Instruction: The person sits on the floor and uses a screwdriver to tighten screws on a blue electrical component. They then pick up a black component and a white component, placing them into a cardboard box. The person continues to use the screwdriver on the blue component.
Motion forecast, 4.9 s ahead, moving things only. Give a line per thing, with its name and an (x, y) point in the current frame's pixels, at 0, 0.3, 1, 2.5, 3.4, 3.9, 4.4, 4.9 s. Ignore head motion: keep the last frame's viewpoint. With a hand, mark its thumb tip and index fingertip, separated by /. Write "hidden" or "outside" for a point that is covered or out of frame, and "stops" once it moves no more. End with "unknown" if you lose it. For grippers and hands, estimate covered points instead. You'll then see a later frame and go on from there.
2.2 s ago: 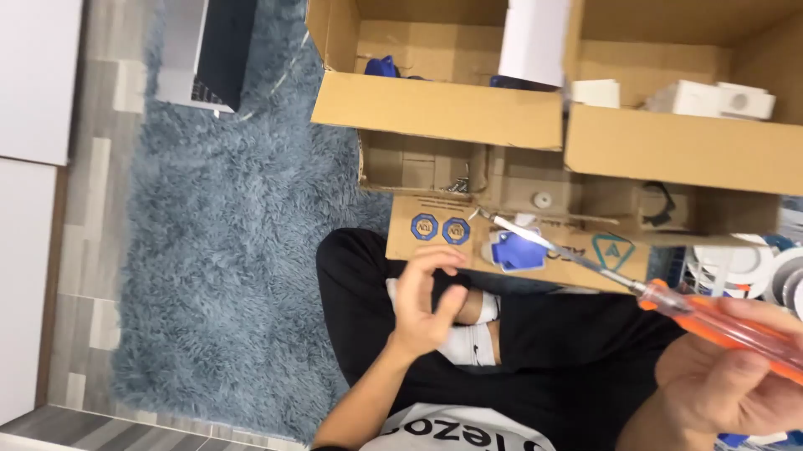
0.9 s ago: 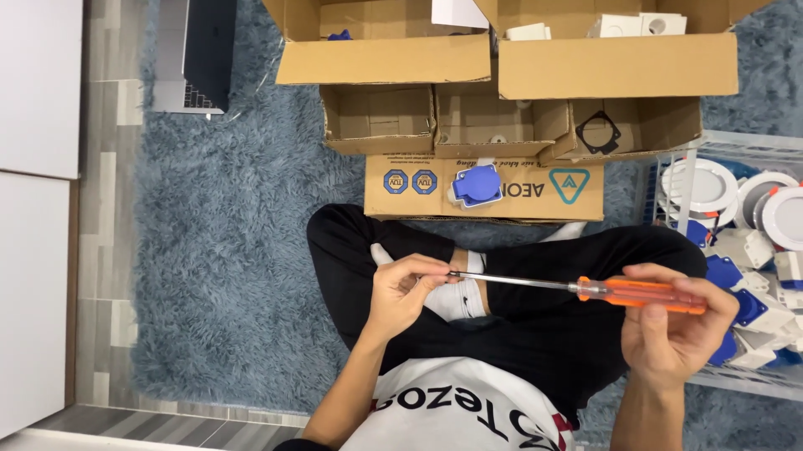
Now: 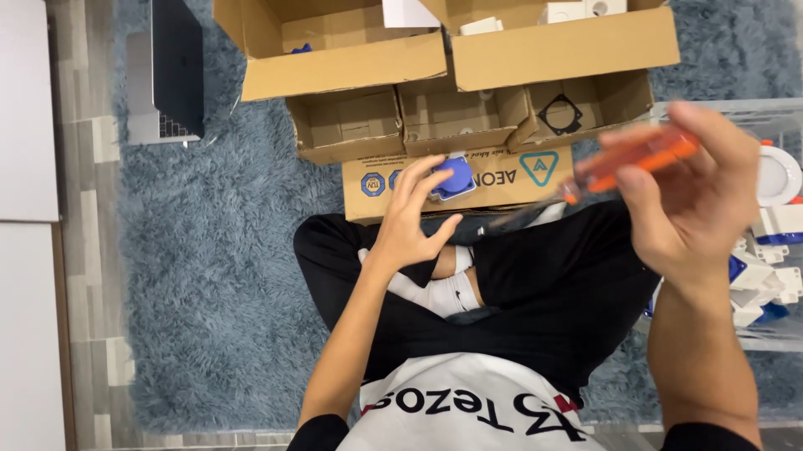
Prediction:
orange-handled screwdriver: (590, 184) (562, 132) (522, 122) (516, 121) (504, 123) (512, 122) (507, 124) (505, 126)
small metal screw: (482, 231) (489, 184) (480, 177) stops
right hand: (630, 161)/(670, 113) (582, 115)/(618, 58) (532, 120)/(550, 42) (490, 125)/(513, 60) (494, 133)/(491, 65) (459, 136)/(507, 74) (514, 139)/(497, 63) (464, 130)/(494, 79)

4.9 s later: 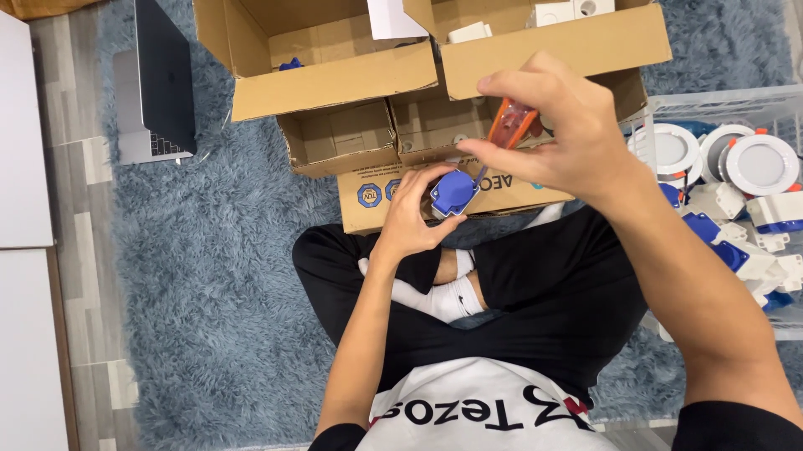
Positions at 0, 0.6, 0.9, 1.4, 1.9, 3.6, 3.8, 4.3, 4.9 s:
orange-handled screwdriver: (502, 135) (502, 138) (499, 135) (508, 135) (501, 133) (569, 162) (485, 144) (466, 160) (543, 166)
blue and white socket box: (453, 192) (453, 192) (452, 192) (453, 192) (454, 193) (461, 195) (463, 198) (475, 203) (450, 190)
left hand: (465, 215)/(452, 170) (467, 216)/(454, 170) (467, 215)/(453, 170) (466, 215)/(453, 169) (467, 215)/(454, 169) (472, 216)/(456, 171) (472, 214)/(458, 177) (481, 224)/(467, 179) (476, 228)/(432, 173)
right hand: (460, 140)/(488, 89) (520, 148)/(489, 74) (480, 151)/(479, 95) (453, 160)/(494, 91) (495, 157)/(472, 94) (653, 167)/(633, 140) (501, 151)/(502, 128) (490, 169)/(473, 152) (613, 186)/(631, 159)

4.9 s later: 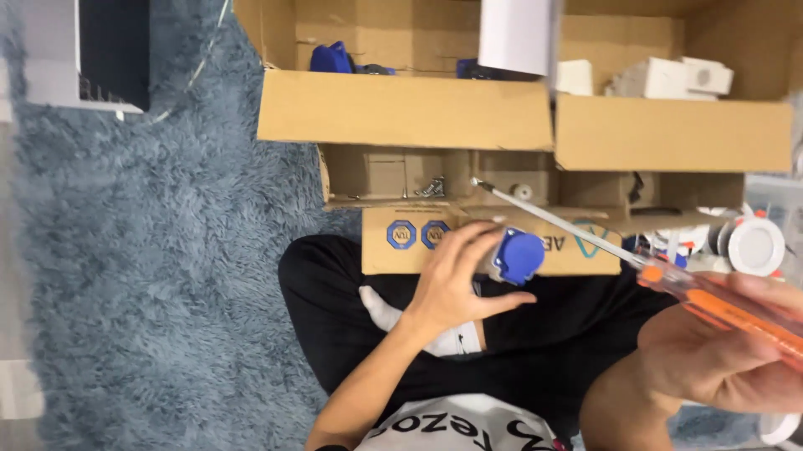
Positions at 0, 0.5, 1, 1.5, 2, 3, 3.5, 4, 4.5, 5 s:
orange-handled screwdriver: (659, 276) (653, 359) (637, 376) (637, 375) (629, 359) (667, 365) outside (758, 342) (723, 327) (700, 295)
blue and white socket box: (514, 256) (531, 262) (531, 262) (531, 262) (531, 262) (531, 262) (532, 263) (526, 269) stops
small metal screw: (474, 182) (495, 318) (483, 354) (485, 354) (486, 346) (523, 392) (643, 378) (661, 372) (667, 369) (634, 343)
left hand: (532, 300)/(497, 232) (486, 338)/(485, 307) (494, 355)/(497, 343) (488, 355)/(487, 353) (489, 354)/(486, 353) (538, 408)/(530, 404) (525, 295)/(551, 256) (541, 298)/(539, 258) stops
right hand: (775, 349)/(783, 308) (742, 398)/(774, 377) (723, 403)/(747, 383) (724, 404)/(746, 381) (716, 386)/(724, 353) (750, 375)/(791, 334) outside (759, 320)/outside (704, 316)/outside (635, 278)/(763, 245)

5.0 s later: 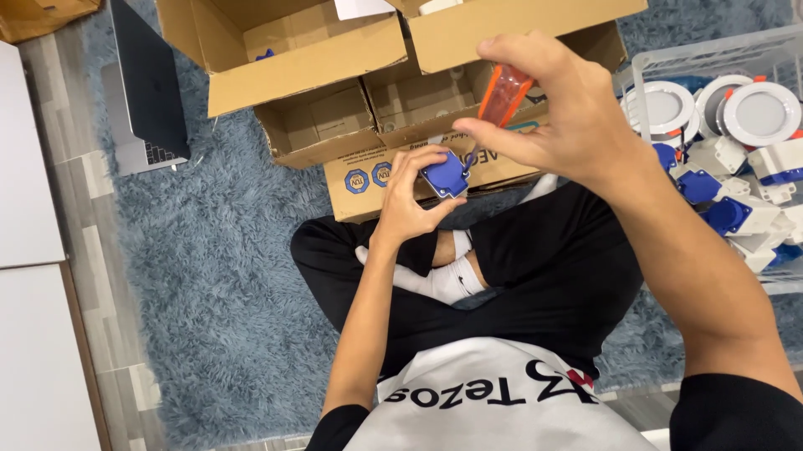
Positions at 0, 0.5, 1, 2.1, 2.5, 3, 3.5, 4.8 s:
right hand: (457, 125)/(489, 51) (519, 119)/(477, 41) (452, 118)/(481, 60) (449, 120)/(475, 66) (472, 122)/(471, 69) (468, 128)/(464, 66) (435, 149)/(477, 70) (497, 130)/(457, 67)

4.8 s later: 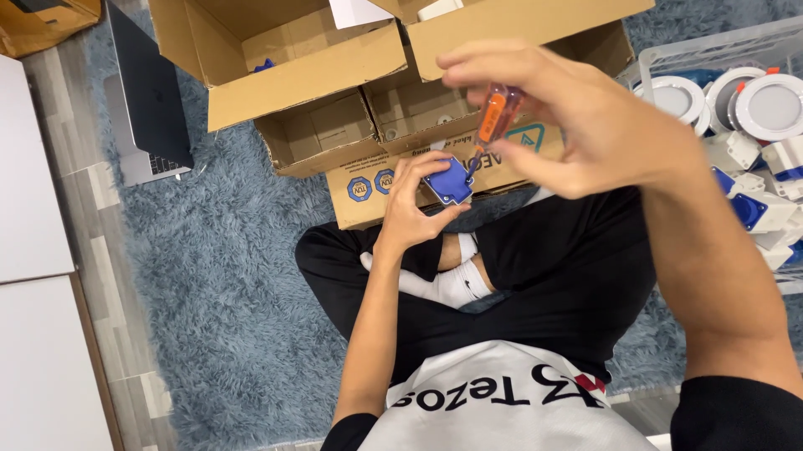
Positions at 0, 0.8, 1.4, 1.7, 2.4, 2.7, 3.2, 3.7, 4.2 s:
orange-handled screwdriver: (489, 130) (493, 135) (483, 129) (478, 134) (529, 143) (601, 196) (566, 261) (594, 276) (617, 290)
blue and white socket box: (448, 182) (447, 183) (448, 181) (448, 182) (446, 186) (445, 188) (523, 243) (545, 270) (573, 271)
left hand: (471, 206)/(448, 167) (469, 208)/(445, 167) (471, 206)/(448, 166) (470, 206)/(447, 167) (467, 203)/(445, 170) (466, 202)/(445, 173) (530, 271)/(534, 239) (543, 297)/(533, 227) (550, 291)/(571, 254)
right hand: (498, 140)/(455, 78) (432, 153)/(470, 93) (471, 154)/(450, 93) (443, 141)/(447, 96) (489, 128)/(549, 84) (619, 161)/(677, 101) (547, 239)/(520, 219) (552, 297)/(559, 244) (585, 299)/(588, 240)

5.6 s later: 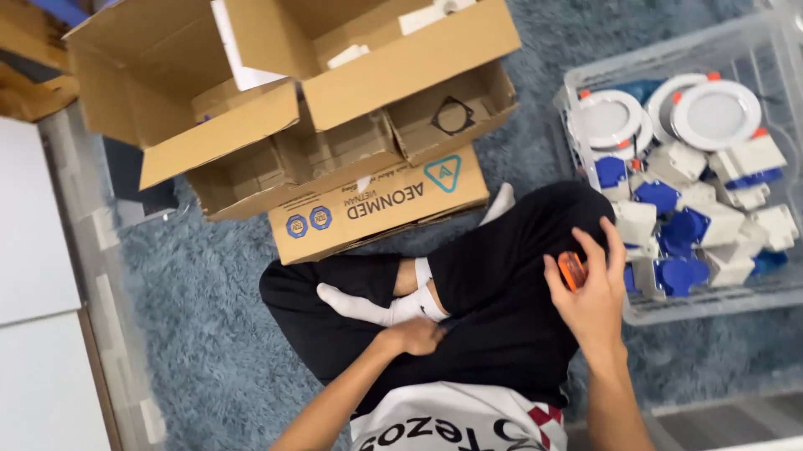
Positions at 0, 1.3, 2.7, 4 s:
orange-handled screwdriver: (571, 271) (580, 273) (420, 345) (409, 365)
left hand: (446, 330)/(435, 342) (444, 350)/(444, 350) (338, 300)/(346, 286) (260, 100)/(247, 87)
right hand: (551, 256)/(576, 231) (548, 269)/(575, 239) (412, 356)/(414, 349) (423, 330)/(427, 321)

